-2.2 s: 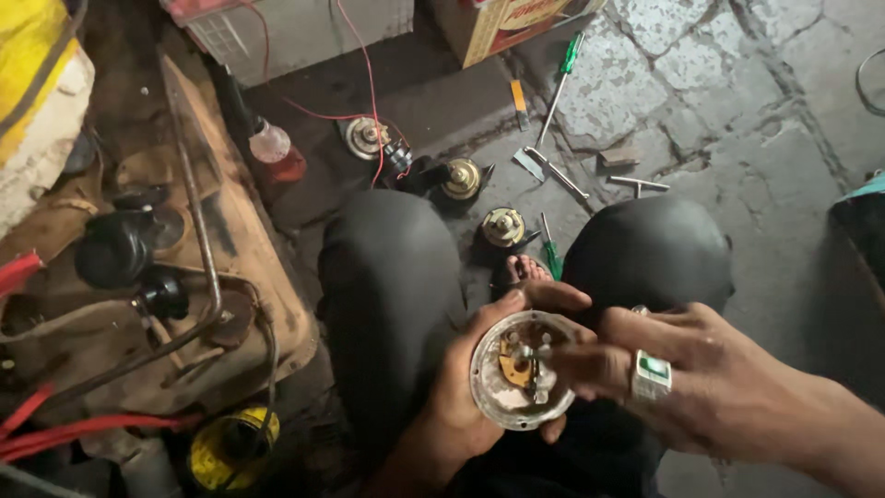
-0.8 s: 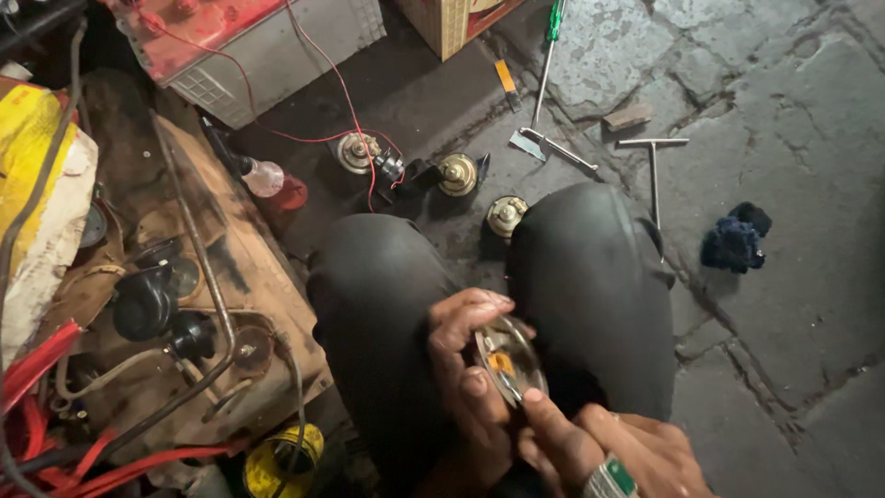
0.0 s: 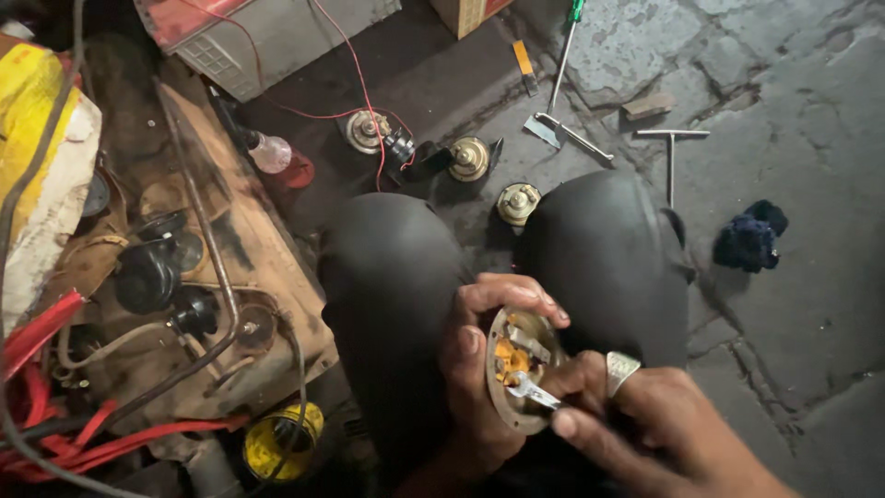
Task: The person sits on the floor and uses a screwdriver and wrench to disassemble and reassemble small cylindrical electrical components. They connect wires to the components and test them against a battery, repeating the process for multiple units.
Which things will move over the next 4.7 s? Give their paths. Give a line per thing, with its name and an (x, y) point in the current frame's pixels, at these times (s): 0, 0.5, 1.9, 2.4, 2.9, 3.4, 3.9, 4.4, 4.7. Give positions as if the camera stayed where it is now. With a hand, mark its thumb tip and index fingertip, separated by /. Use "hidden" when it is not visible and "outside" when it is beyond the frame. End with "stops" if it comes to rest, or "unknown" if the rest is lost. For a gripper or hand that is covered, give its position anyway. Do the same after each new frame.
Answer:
round metal horn housing: (523, 369) (523, 377) (524, 368) (499, 408) (505, 354) (477, 241) (479, 270) (491, 264) (488, 264)
small silver wrench: (536, 393) (529, 384) (518, 348) (556, 315) (610, 268) hidden hidden hidden hidden
long green-handled screwdriver: (564, 53) (564, 53) (564, 53) (564, 53) (564, 53) (564, 53) (547, 38) (608, 64) (598, 210)
left hand: (462, 334)/(527, 304) (469, 347)/(530, 310) (463, 294)/(534, 299) (513, 373)/(512, 354) (457, 347)/(451, 351) (479, 222)/(465, 233) (493, 255)/(477, 273) (500, 243)/(489, 263) (510, 251)/(490, 260)
right hand: (559, 424)/(551, 403) (560, 383)/(559, 408) (561, 376)/(539, 337) (576, 435)/(535, 424) (721, 286)/(670, 275) (604, 71)/(599, 70) (571, 10)/(559, 3) (651, 93)/(663, 83) (658, 228)/(660, 231)

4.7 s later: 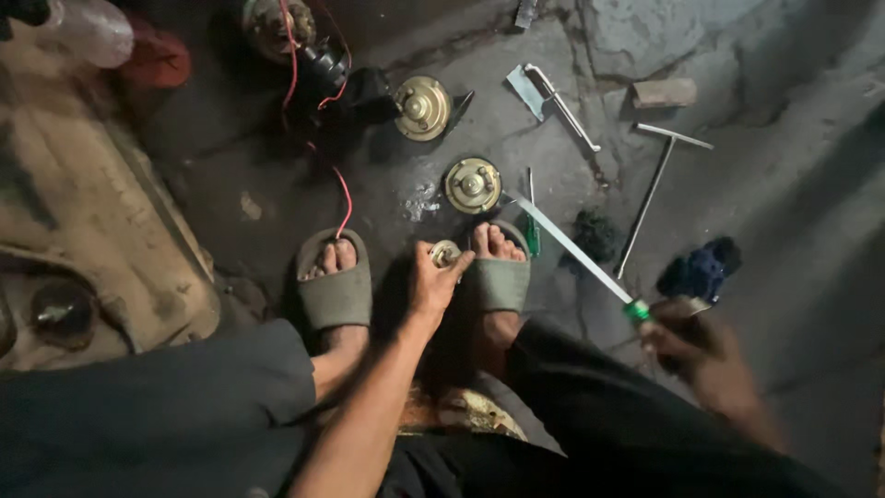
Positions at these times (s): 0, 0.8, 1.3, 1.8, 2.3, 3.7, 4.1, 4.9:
round metal horn housing: (444, 256) (452, 259) (454, 260) (456, 260) (453, 259) (458, 261) (458, 254) (465, 259)
long green-handled screwdriver: (602, 274) (564, 310) (561, 299) (548, 286) (548, 279) (554, 279) (558, 260) (581, 304)
left hand: (475, 252)/(448, 248) (485, 262)/(452, 254) (483, 262)/(455, 254) (481, 260)/(450, 251) (479, 261)/(452, 251) (477, 256)/(454, 251) (478, 253)/(452, 243) (476, 272)/(470, 257)
right hand: (656, 319)/(656, 315) (644, 352)/(639, 343) (621, 343)/(614, 333) (590, 313)/(594, 302) (580, 282)/(593, 303) (604, 293)/(598, 289) (624, 273)/(595, 243) (628, 339)/(628, 322)

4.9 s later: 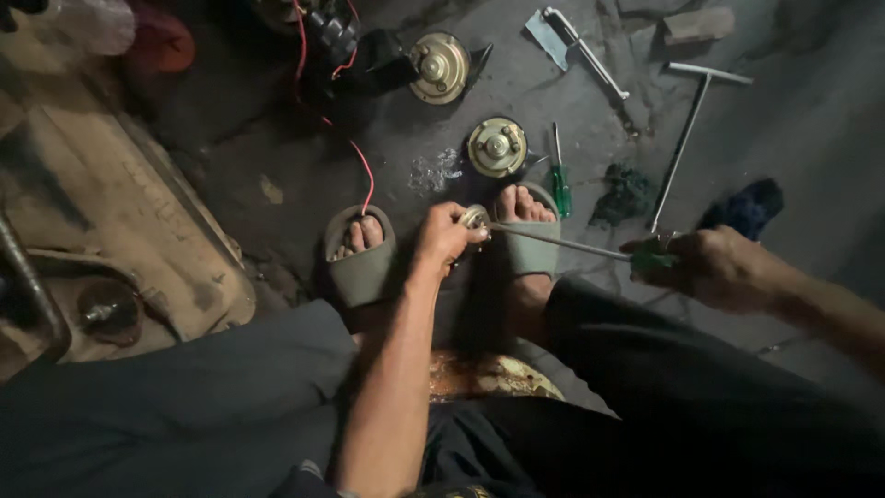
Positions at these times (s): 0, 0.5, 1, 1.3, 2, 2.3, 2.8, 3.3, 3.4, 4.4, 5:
round metal horn housing: (473, 221) (477, 210) (487, 213) (485, 220) (327, 235) (243, 231) (176, 210) stops
long green-handled screwdriver: (595, 250) (653, 232) (662, 243) (644, 249) (577, 178) (487, 130) stops
brass and black horn: (496, 147) (496, 147) (496, 147) (496, 147) (496, 147) (462, 164) (455, 156) (325, 237) (286, 249) (314, 233) (318, 232)
long red wire: (300, 83) (300, 83) (300, 83) (300, 83) (300, 83) (300, 83) (300, 83) (300, 83) (300, 83) (287, 26) (290, 25)
left hand: (485, 237)/(477, 223) (474, 207)/(472, 198) (486, 222)/(494, 206) (467, 235)/(485, 214) (315, 228)/(326, 210) (232, 211)/(243, 200) (271, 135)/(259, 110) (279, 235)/(270, 194) (227, 258)/(225, 214) (249, 253)/(251, 212) (312, 254)/(267, 221)
right hand: (646, 280)/(644, 266) (684, 279)/(682, 258) (699, 289)/(697, 272) (676, 289)/(673, 280) (580, 244)/(594, 200) (475, 194)/(473, 146) (444, 201)/(432, 116) (352, 238)/(328, 158) (342, 186)/(328, 153) (361, 233)/(335, 222) (350, 241)/(341, 230)

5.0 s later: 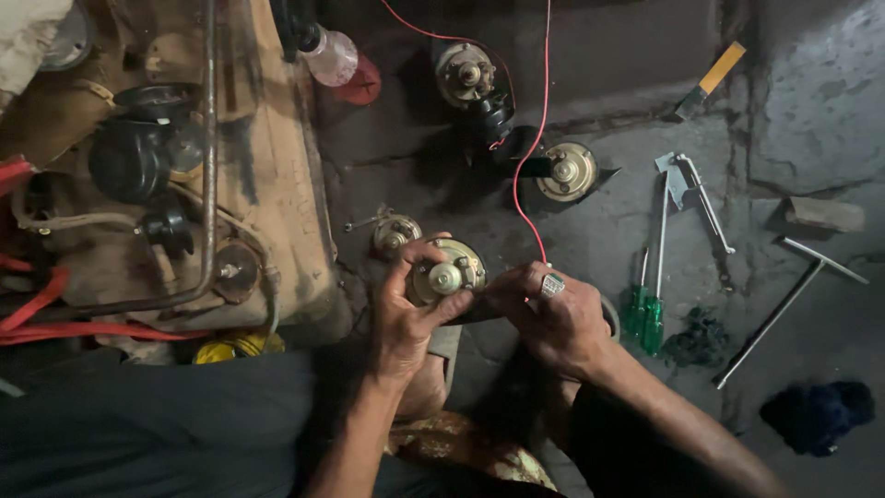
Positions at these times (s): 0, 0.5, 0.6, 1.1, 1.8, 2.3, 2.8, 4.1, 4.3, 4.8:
brass and black horn: (447, 277) (455, 282) (455, 284) (445, 287) (444, 287) (451, 283) (462, 283) stops
thin red wire: (431, 35) (431, 35) (431, 35) (431, 35) (426, 29) (479, 67) (469, 100) (467, 108) stops
left hand: (471, 301)/(446, 262) (483, 310)/(461, 264) (483, 310)/(462, 263) (466, 299)/(453, 265) (464, 297)/(451, 262) (474, 300)/(457, 262) (490, 301)/(471, 262) (498, 307)/(478, 265) stops
right hand: (497, 301)/(497, 290) (500, 305)/(509, 292) (503, 304)/(513, 292) (528, 242)/(534, 225) (497, 141)/(496, 132) (595, 168)/(617, 146) (541, 271)/(535, 258) (526, 277)/(522, 259) stops

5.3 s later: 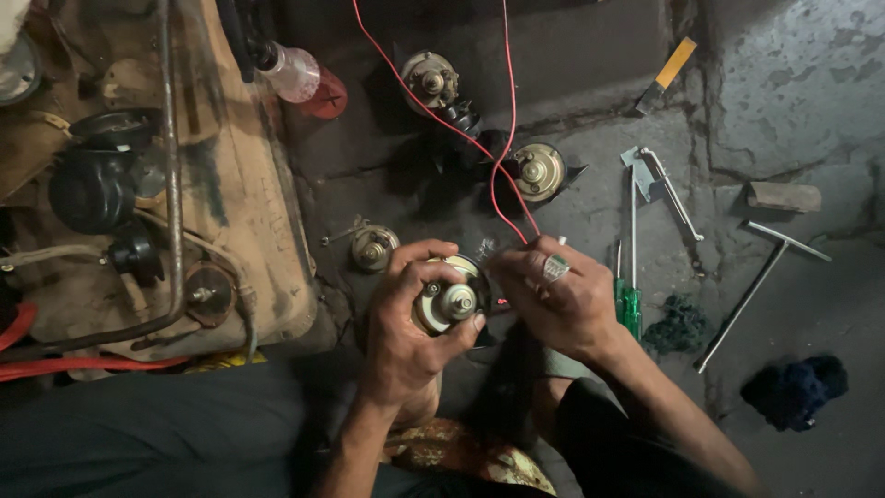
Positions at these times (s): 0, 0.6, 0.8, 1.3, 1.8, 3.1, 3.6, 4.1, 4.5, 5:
long green-handled screwdriver: (633, 260) (633, 260) (633, 260) (687, 291) (695, 344) (757, 274) (722, 287) (880, 340) (850, 299) (766, 256)
brass and black horn: (451, 297) (502, 287) (523, 275) (547, 277) (547, 281) (556, 278) (558, 276) (548, 286) (537, 291) (551, 295)
long red wire: (506, 147) (515, 151) (524, 149) (536, 141) (543, 148) (548, 154) (548, 146) (525, 66) (523, 110) (543, 140)
thin red wire: (431, 113) (501, 104) stops
left hand: (476, 319)/(457, 278) (513, 301)/(507, 274) (532, 282)/(533, 259) (551, 296)/(556, 269) (551, 301)/(561, 275) (557, 300)/(564, 272) (559, 295)/(566, 267) (558, 315)/(572, 276) (548, 321)/(546, 290) (557, 314)/(566, 288)
right hand: (499, 273)/(493, 262) (589, 242)/(593, 223) (631, 297)/(654, 291) (654, 359)/(659, 356) (692, 423)/(698, 397) (742, 354)/(746, 340) (540, 315)/(558, 286) (740, 346)/(742, 329) (732, 326)/(725, 320) (736, 340)/(730, 324)

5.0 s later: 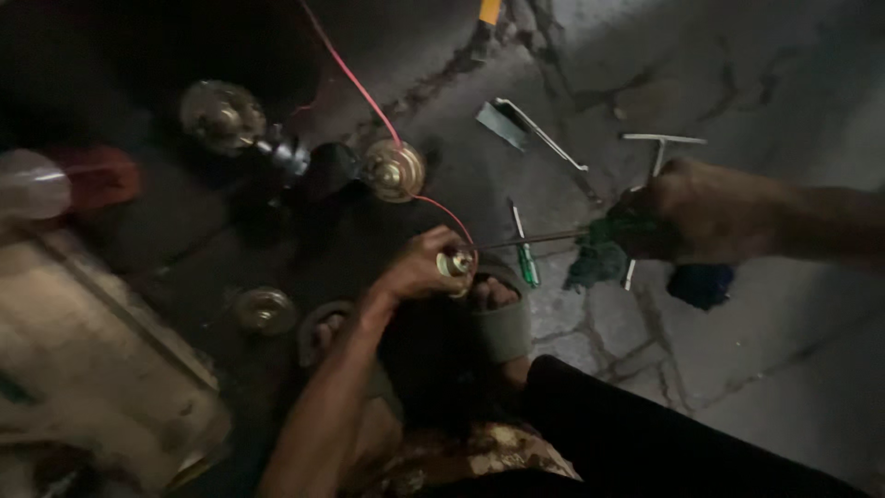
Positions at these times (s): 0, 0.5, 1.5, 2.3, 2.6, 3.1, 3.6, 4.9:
long green-handled screwdriver: (570, 235) (589, 256) (584, 276) (580, 273) (580, 276) (572, 255) (675, 277) outside
brass and black horn: (455, 264) (478, 264) (487, 268) (489, 266) (489, 268) (482, 261) (433, 245) (231, 277)
long red wire: (380, 113) (420, 128) (444, 139) stops
thin red wire: (315, 97) (315, 97) (315, 97) (315, 97) (315, 97) hidden hidden (83, 52)
left hand: (467, 280)/(466, 251) (479, 282)/(485, 252) (480, 286)/(503, 261) (485, 283)/(509, 259) (486, 282)/(508, 259) (478, 280)/(487, 255) (441, 247)/(455, 225) (251, 295)/(200, 234)
right hand: (619, 251)/(611, 237) (632, 282)/(620, 257) (653, 311)/(636, 272) (646, 300)/(608, 260) (623, 277)/(603, 238) (633, 279)/(573, 248) (672, 301)/(664, 267) (316, 157)/(295, 133)

